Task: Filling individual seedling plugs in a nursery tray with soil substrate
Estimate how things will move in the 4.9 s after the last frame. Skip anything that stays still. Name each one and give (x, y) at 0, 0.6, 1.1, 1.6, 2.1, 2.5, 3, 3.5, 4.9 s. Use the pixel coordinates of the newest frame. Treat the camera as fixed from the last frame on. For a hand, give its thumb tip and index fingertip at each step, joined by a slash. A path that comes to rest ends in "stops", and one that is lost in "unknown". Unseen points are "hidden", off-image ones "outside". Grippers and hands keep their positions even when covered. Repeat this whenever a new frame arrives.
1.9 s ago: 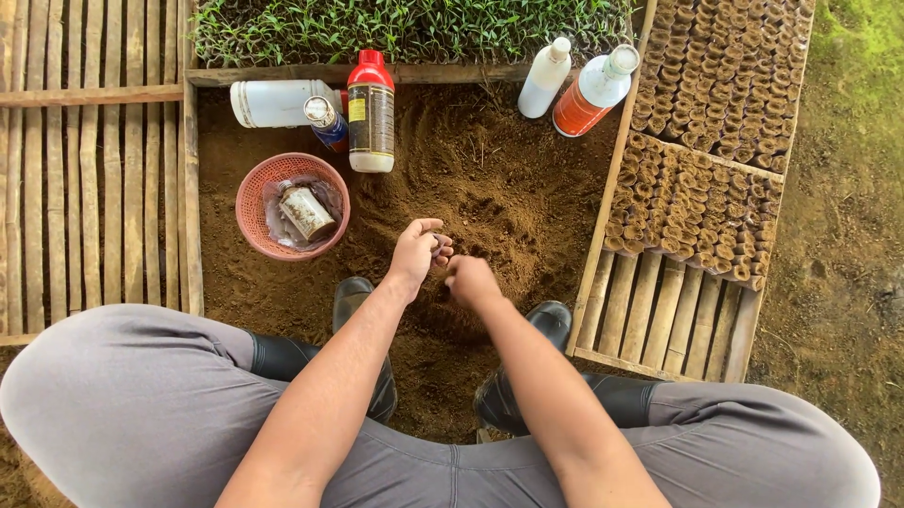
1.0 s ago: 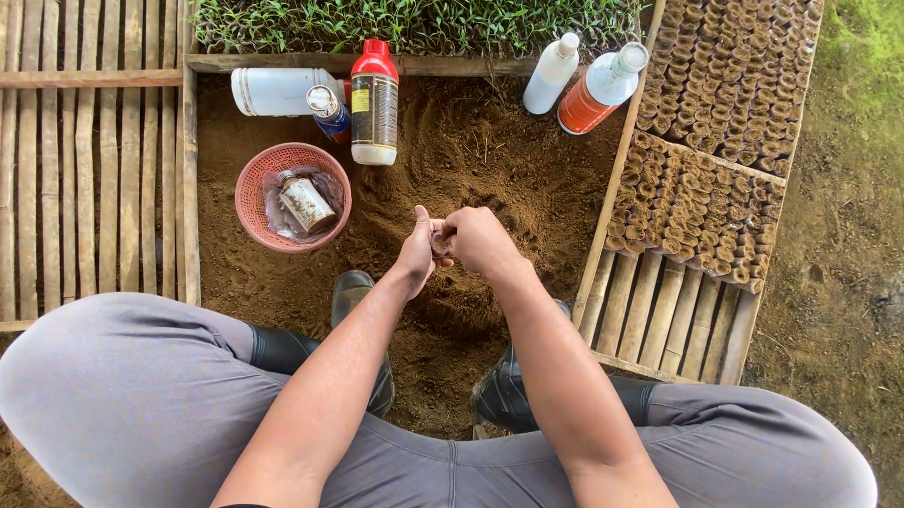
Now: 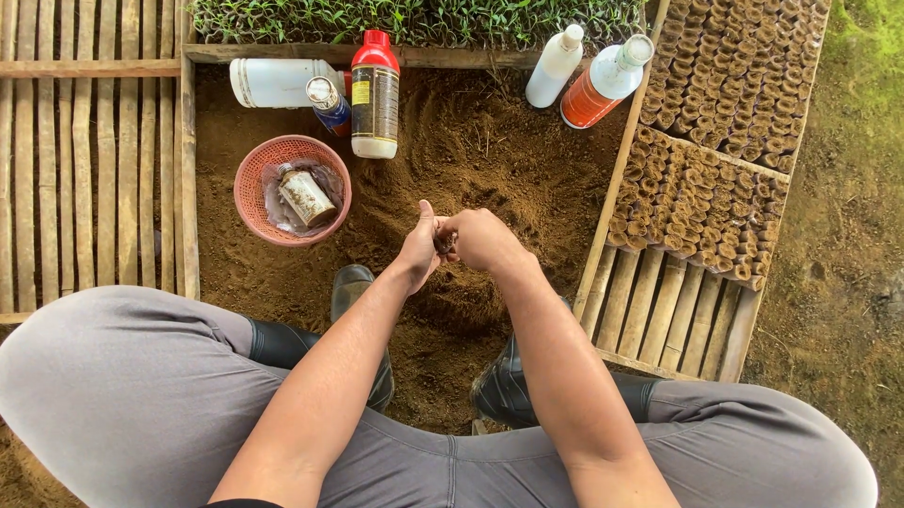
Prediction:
left hand: (421, 198)/(462, 227) (420, 195)/(463, 230) (417, 196)/(466, 225) (412, 196)/(457, 212) (416, 191)/(466, 211) (418, 194)/(464, 212) (421, 197)/(464, 215) (424, 198)/(468, 220) (440, 233)/(444, 211)
right hand: (459, 244)/(437, 244) (442, 251)/(436, 245) (442, 251)/(436, 245) (440, 244)/(441, 239) (460, 232)/(445, 229) (460, 232)/(447, 240) (453, 232)/(452, 219) (453, 229)/(459, 220) (448, 279)/(447, 273)

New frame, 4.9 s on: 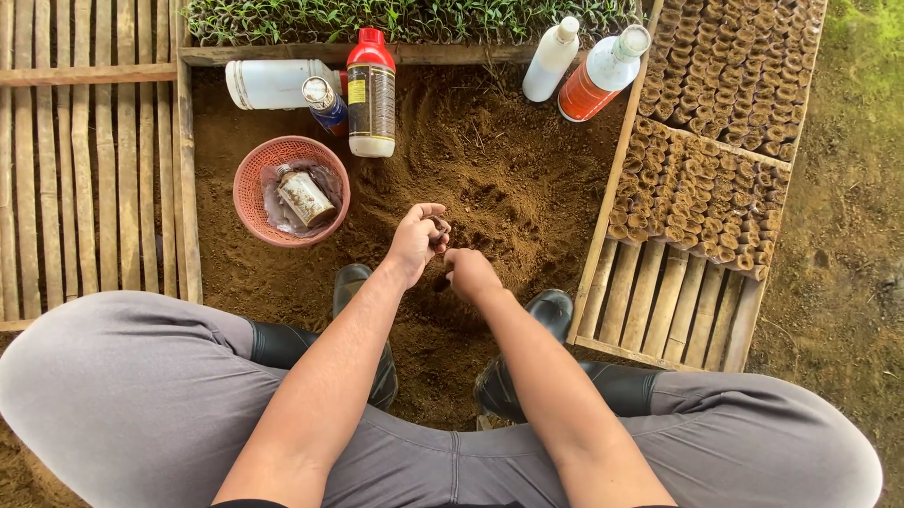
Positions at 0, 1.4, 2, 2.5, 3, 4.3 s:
small plastic seedling bag with soil: (436, 233) (446, 230) (447, 236) (455, 234) (456, 234) (441, 225)
left hand: (438, 232)/(442, 210) (455, 258)/(459, 227) (468, 255)/(463, 224) (474, 251)/(472, 230) (482, 255)/(480, 230) (464, 242)/(454, 211)
right hand: (448, 278)/(447, 272) (449, 228)/(448, 219) (459, 232)/(460, 223) (454, 232)/(463, 223) (451, 241)/(466, 227) (462, 268)/(459, 267)

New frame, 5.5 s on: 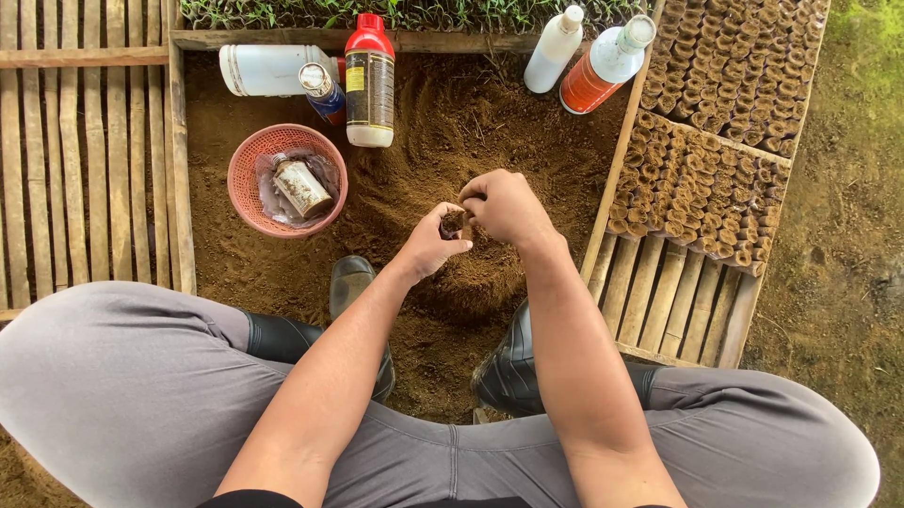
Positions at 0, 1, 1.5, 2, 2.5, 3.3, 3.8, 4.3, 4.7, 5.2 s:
left hand: (469, 248)/(465, 216) (456, 211)/(464, 206) (453, 210)/(459, 204) (467, 238)/(460, 214) (477, 227)/(466, 211) (459, 206)/(464, 212) (474, 218)/(469, 217) (479, 244)/(465, 215) (480, 247)/(462, 218) (476, 235)/(471, 216)
right hand: (466, 205)/(456, 198) (470, 236)/(472, 221) (459, 257)/(459, 251) (459, 223)/(440, 222) (481, 205)/(464, 204) (475, 217)/(474, 216) (450, 207)/(452, 201) (449, 218)/(458, 188) (447, 228)/(450, 199) (454, 217)/(464, 187)

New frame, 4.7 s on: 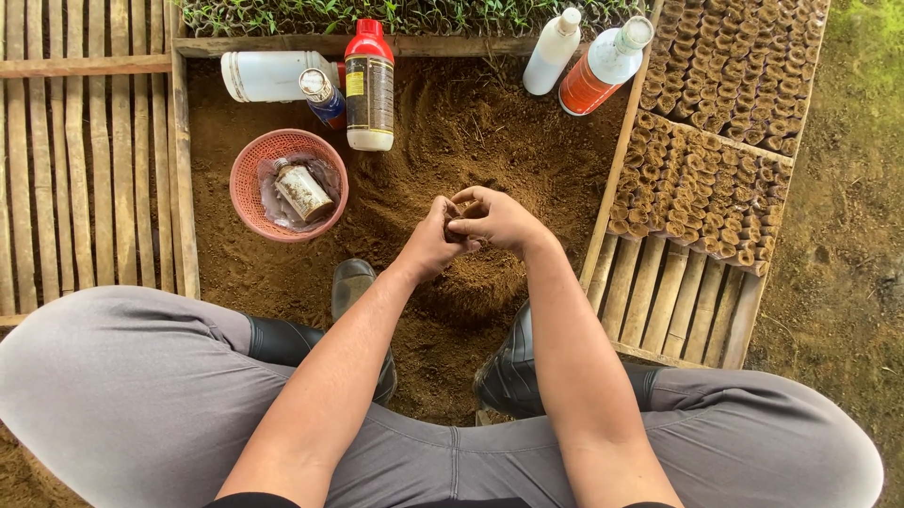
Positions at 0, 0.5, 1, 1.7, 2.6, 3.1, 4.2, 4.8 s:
small plastic seedling bag with soil: (456, 226) (454, 226) (453, 224) (454, 221) (453, 220) (451, 220) (444, 207) (451, 210)
left hand: (481, 247)/(463, 218) (477, 235)/(472, 216) (471, 234)/(469, 213) (465, 231)/(472, 211) (476, 230)/(478, 207) (474, 227)/(474, 209) (444, 203)/(453, 191) (462, 223)/(467, 192)
right hand: (448, 228)/(451, 200) (455, 218)/(465, 188) (453, 213)/(457, 196) (453, 214)/(456, 191) (456, 216)/(457, 190) (455, 220)/(456, 190) (484, 223)/(473, 220) (462, 209)/(474, 188)

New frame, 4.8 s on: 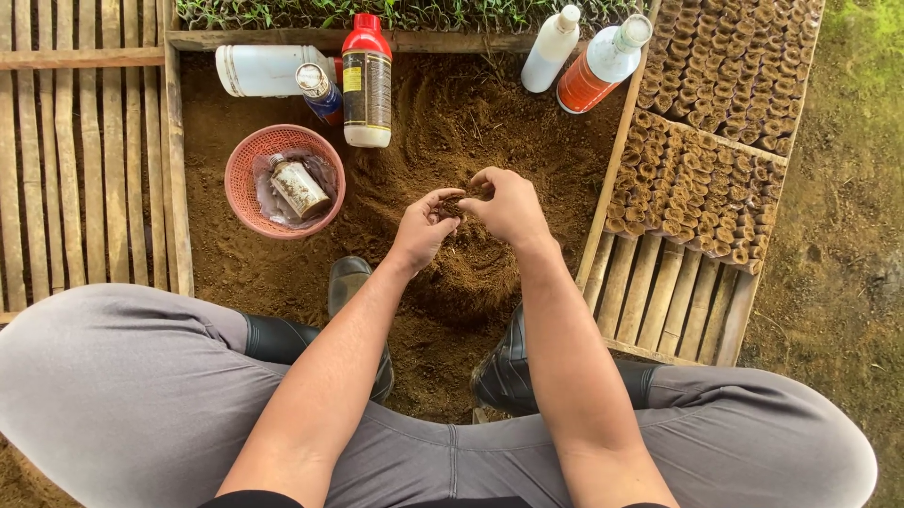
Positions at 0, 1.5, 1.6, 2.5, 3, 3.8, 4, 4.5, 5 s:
small plastic seedling bag with soil: (449, 207) (445, 216) (445, 216) (448, 216) (449, 217) (457, 215) (455, 214) (447, 213) (478, 201)
left hand: (460, 221)/(465, 190) (467, 226)/(467, 201) (469, 226)/(466, 201) (456, 200)/(464, 201) (445, 191)/(471, 204) (472, 225)/(467, 202) (471, 224)/(464, 199) (477, 225)/(472, 196) (498, 212)/(491, 190)
right hand: (460, 207)/(472, 185) (453, 212)/(454, 205) (455, 206)/(455, 203) (451, 195)/(464, 208) (445, 202)/(454, 191) (453, 204)/(463, 190) (452, 206)/(461, 192) (449, 206)/(456, 186) (529, 180)/(509, 140)

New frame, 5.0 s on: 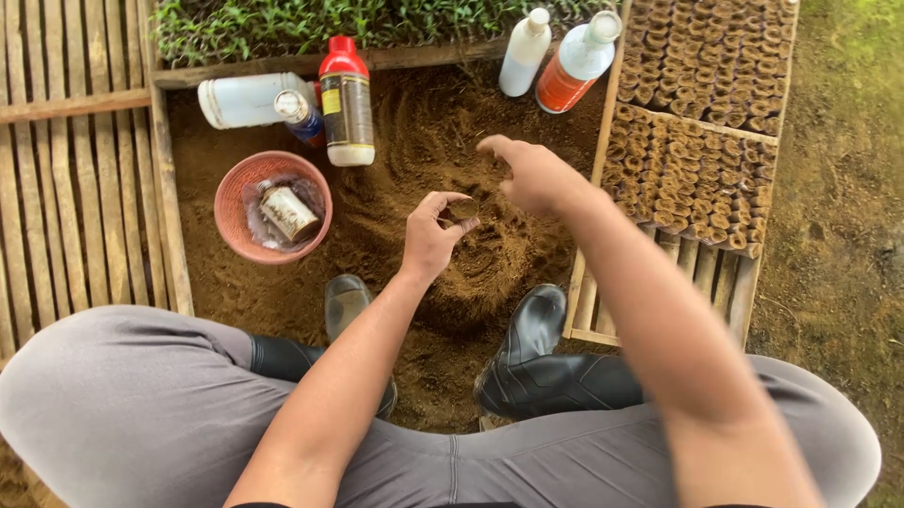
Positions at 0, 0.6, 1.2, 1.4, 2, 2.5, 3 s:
small plastic seedling bag with soil: (456, 212) (634, 210) (665, 237) (672, 237) (651, 227) (659, 223) (668, 217)
left hand: (477, 220)/(468, 200) (636, 223)/(631, 199) (671, 246)/(666, 226) (666, 253)/(656, 226) (647, 259)/(641, 252) (642, 256)/(637, 252) (648, 248)/(645, 251)
right hand: (503, 187)/(481, 149) (678, 197)/(679, 166) (668, 238)/(680, 232) (675, 237)/(689, 237) (649, 223)/(662, 228) (660, 217)/(666, 223) (684, 219)/(679, 226)

